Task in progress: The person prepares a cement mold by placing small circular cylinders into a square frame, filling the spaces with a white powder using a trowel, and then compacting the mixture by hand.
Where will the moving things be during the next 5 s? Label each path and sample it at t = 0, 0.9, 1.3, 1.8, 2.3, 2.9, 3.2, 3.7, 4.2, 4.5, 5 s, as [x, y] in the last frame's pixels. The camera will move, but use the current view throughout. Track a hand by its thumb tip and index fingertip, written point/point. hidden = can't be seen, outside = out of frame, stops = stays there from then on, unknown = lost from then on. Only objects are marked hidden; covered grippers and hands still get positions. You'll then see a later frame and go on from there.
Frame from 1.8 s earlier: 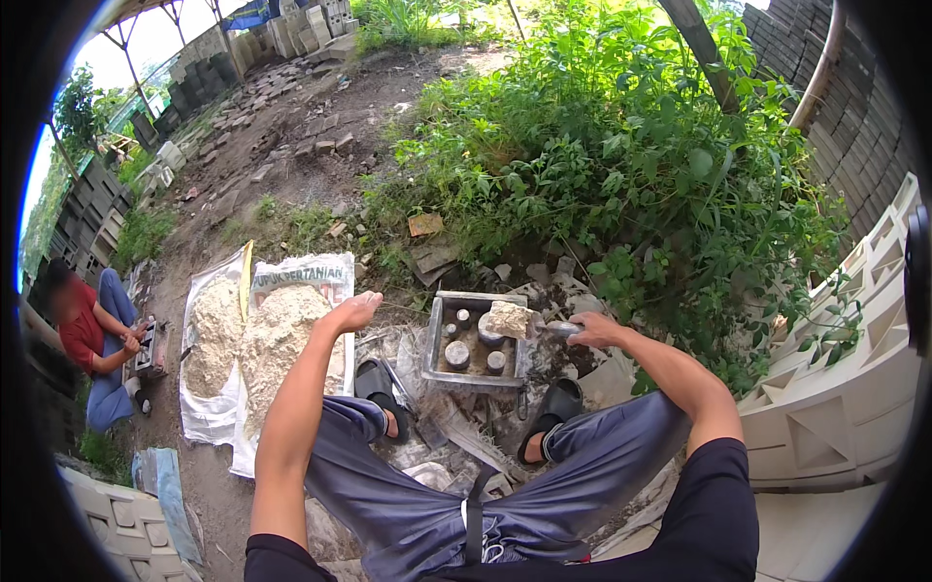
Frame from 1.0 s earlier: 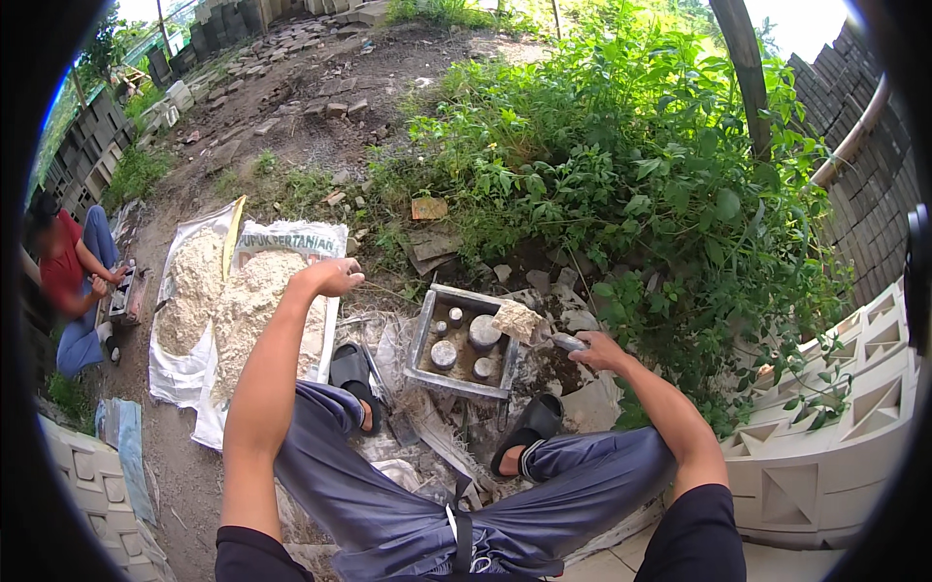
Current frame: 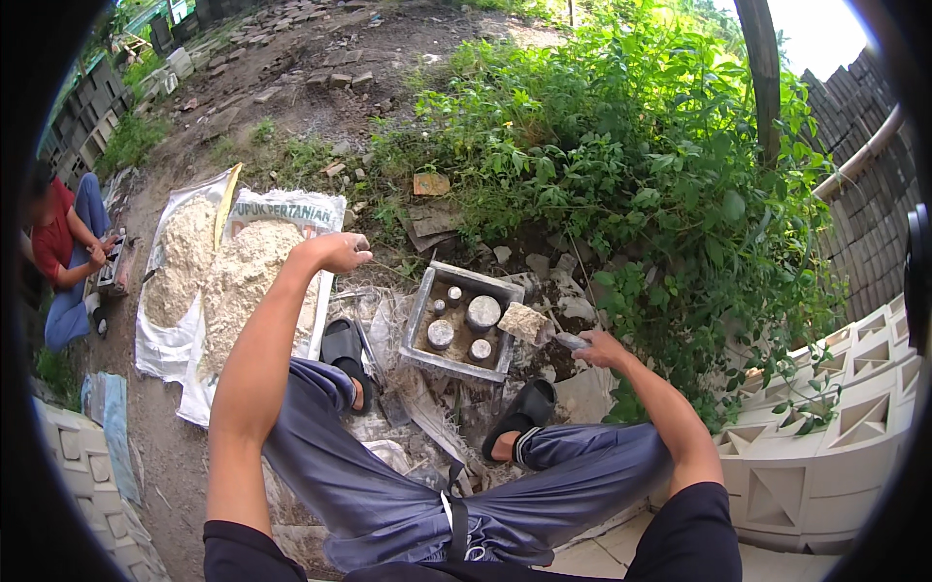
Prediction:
metal trowel: [548, 333] [538, 318] [534, 309] [534, 307] [546, 290] [575, 261] stops
right hand: [576, 358]/[578, 343] [574, 334]/[577, 328] [570, 319]/[575, 316] [568, 316]/[564, 308] [590, 308]/[582, 295] [598, 291]/[600, 283] [596, 293]/[599, 285] [592, 288]/[592, 282] stops

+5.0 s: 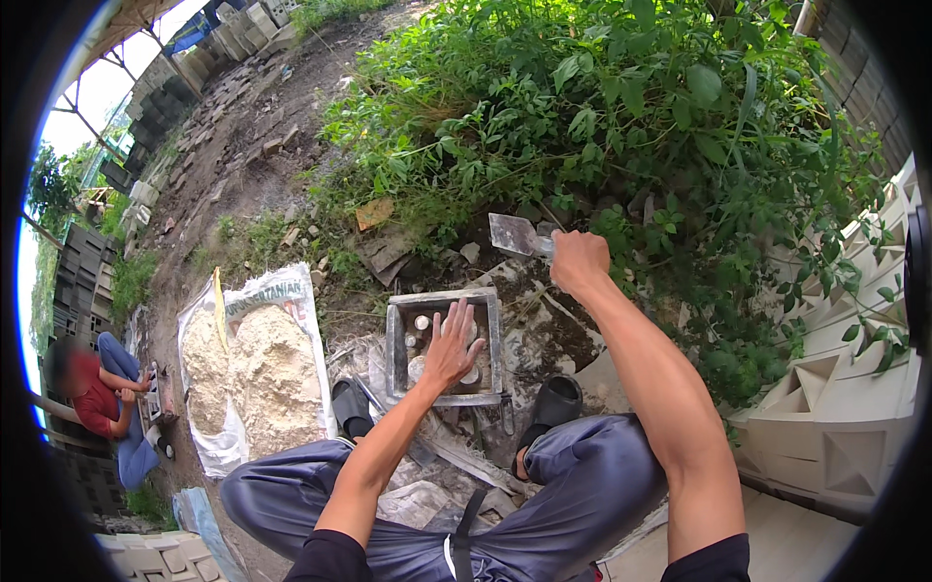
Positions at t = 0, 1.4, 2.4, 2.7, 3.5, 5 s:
metal trowel: [529, 240] [528, 246] [536, 238] [541, 240] [534, 250] [507, 260]
left hand: [480, 340]/[468, 307] [474, 318]/[459, 312] [456, 365]/[457, 361] [434, 366]/[449, 355] [452, 360]/[452, 360] [469, 353]/[465, 352]

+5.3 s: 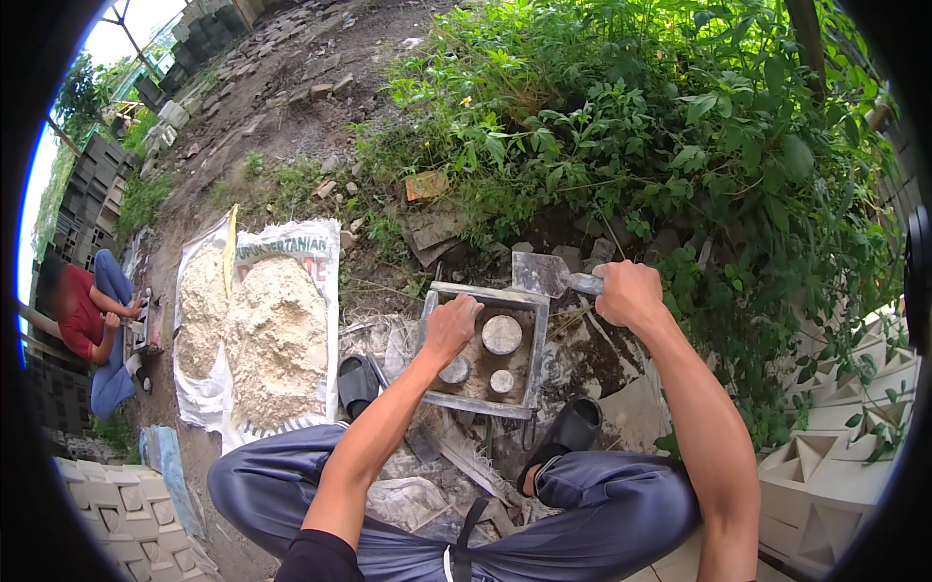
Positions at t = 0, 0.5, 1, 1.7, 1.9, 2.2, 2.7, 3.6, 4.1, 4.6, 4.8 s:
left hand: [478, 306]/[470, 310] [480, 321]/[476, 317] [482, 316]/[487, 315] [480, 319]/[491, 313] [485, 309]/[491, 299] [483, 301]/[486, 293] [486, 309]/[490, 304] [482, 307]/[476, 308] [476, 365]/[469, 356] [477, 370]/[474, 374] [457, 361]/[463, 360]
right hand: [608, 300]/[603, 287] [610, 301]/[601, 292] [624, 301]/[619, 298] [625, 302]/[619, 296] [619, 301]/[613, 295] [620, 302]/[613, 294] [620, 300]/[612, 289] [616, 297]/[609, 287] [613, 299]/[605, 294] [611, 300]/[605, 290] [596, 290]/[594, 285]

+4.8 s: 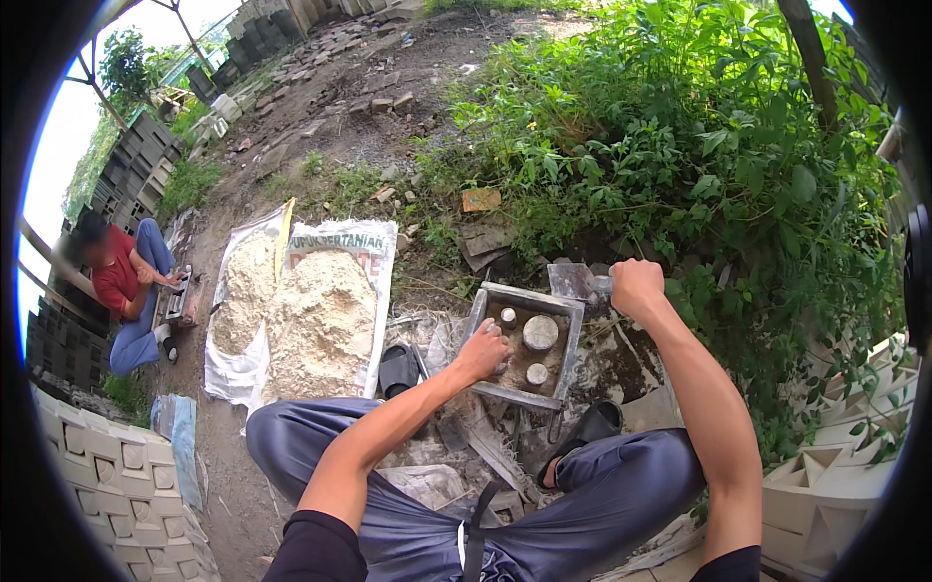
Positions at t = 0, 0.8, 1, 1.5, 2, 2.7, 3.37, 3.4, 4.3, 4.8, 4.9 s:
metal trowel: [582, 284] [385, 339] [366, 345] [361, 372] [356, 349] stops
small metal hammer: [443, 422] [443, 422] [443, 422] [440, 407] [440, 408] [526, 365] [524, 376] [522, 375] [510, 363] stops
left hand: [497, 354]/[503, 355] [345, 326]/[347, 320] [336, 352]/[337, 348] [345, 350]/[347, 345] [388, 332]/[383, 317] [494, 307]/[495, 301] [493, 334]/[491, 318] [489, 336]/[487, 321] [456, 355]/[454, 338] [455, 354]/[455, 336] [461, 354]/[462, 335]
right hand: [626, 294]/[625, 291] [408, 357]/[422, 355] [382, 364]/[392, 365] [439, 375]/[447, 358] [439, 385]/[445, 387] [524, 331]/[533, 322] [528, 376]/[532, 368] [526, 375]/[531, 367] [513, 368]/[516, 359] stops

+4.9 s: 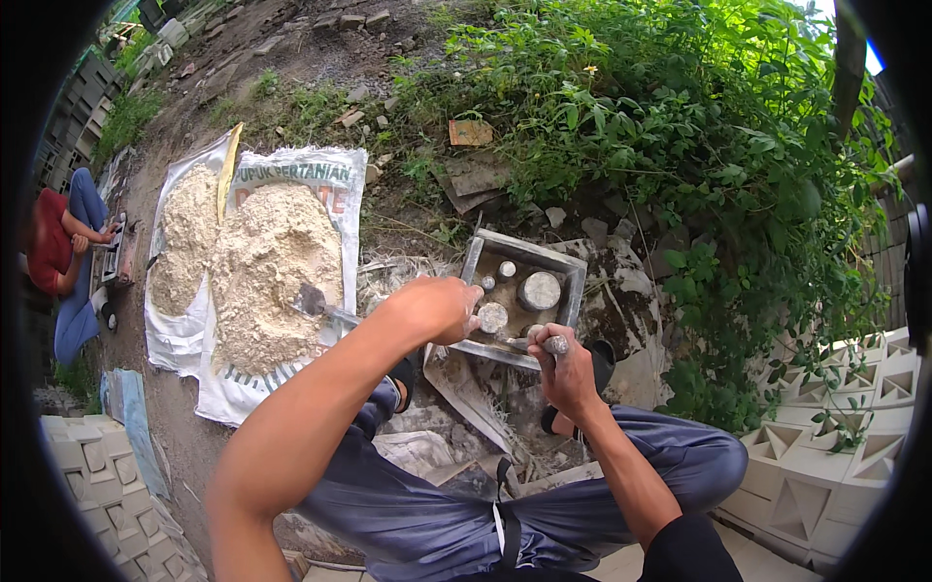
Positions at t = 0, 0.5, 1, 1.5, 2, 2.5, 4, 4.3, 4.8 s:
small metal hammer: [539, 345] [544, 351] [526, 348] [487, 352] [510, 364] [581, 362] [559, 340] [563, 345] [615, 338]
left hand: [476, 326]/[469, 300] [464, 325]/[459, 298] [482, 326]/[475, 296] [480, 325]/[471, 301] [478, 335]/[472, 304] [523, 328]/[517, 302] [511, 329]/[503, 307] [510, 326]/[504, 306] [515, 325]/[509, 300]
right hand: [532, 346]/[543, 332] [534, 339]/[540, 332] [515, 338]/[520, 329] [486, 342]/[492, 332] [511, 345]/[519, 335] [555, 344]/[560, 340] [544, 349]/[554, 343] [546, 347]/[554, 339] [621, 315]/[630, 313]

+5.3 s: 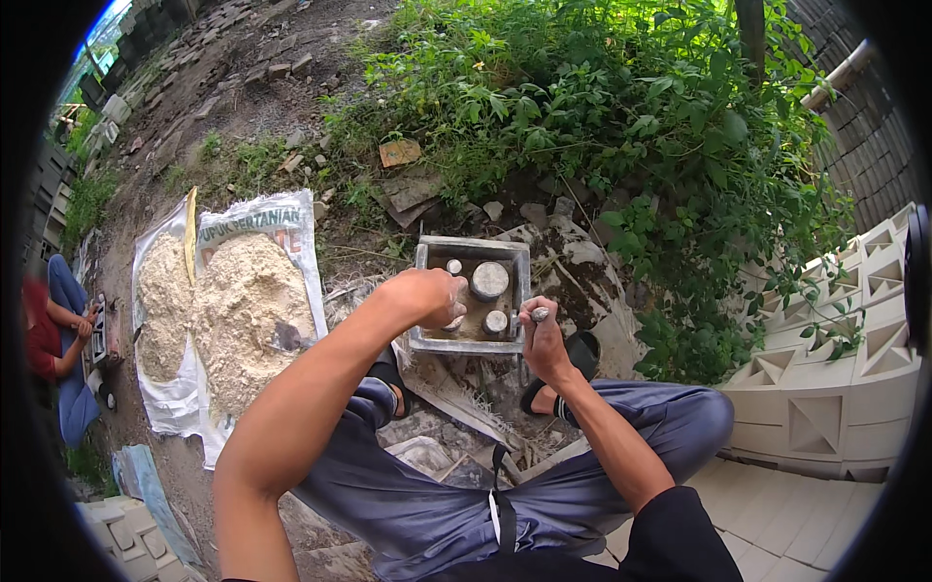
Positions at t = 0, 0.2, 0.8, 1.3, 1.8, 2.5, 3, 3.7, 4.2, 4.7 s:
small metal hammer: [530, 317] [540, 308] [537, 283] [527, 247] [531, 242] [544, 252] [538, 251] [538, 280] stops
left hand: [462, 311]/[455, 291] [459, 307]/[451, 288] [459, 304]/[452, 284] [470, 299]/[464, 280] [472, 298]/[463, 279] [475, 299]/[471, 279] [466, 306]/[462, 284] [457, 295]/[417, 282] [450, 297]/[416, 281] [447, 304]/[419, 281]
right hand: [526, 308]/[534, 301] [541, 295]/[547, 286] [536, 278]/[543, 270] [529, 235]/[534, 226] [530, 236]/[536, 227] [541, 243]/[548, 238] [534, 247]/[539, 237] [548, 243]/[544, 266] [530, 245]/[535, 269] [555, 239]/[550, 270]

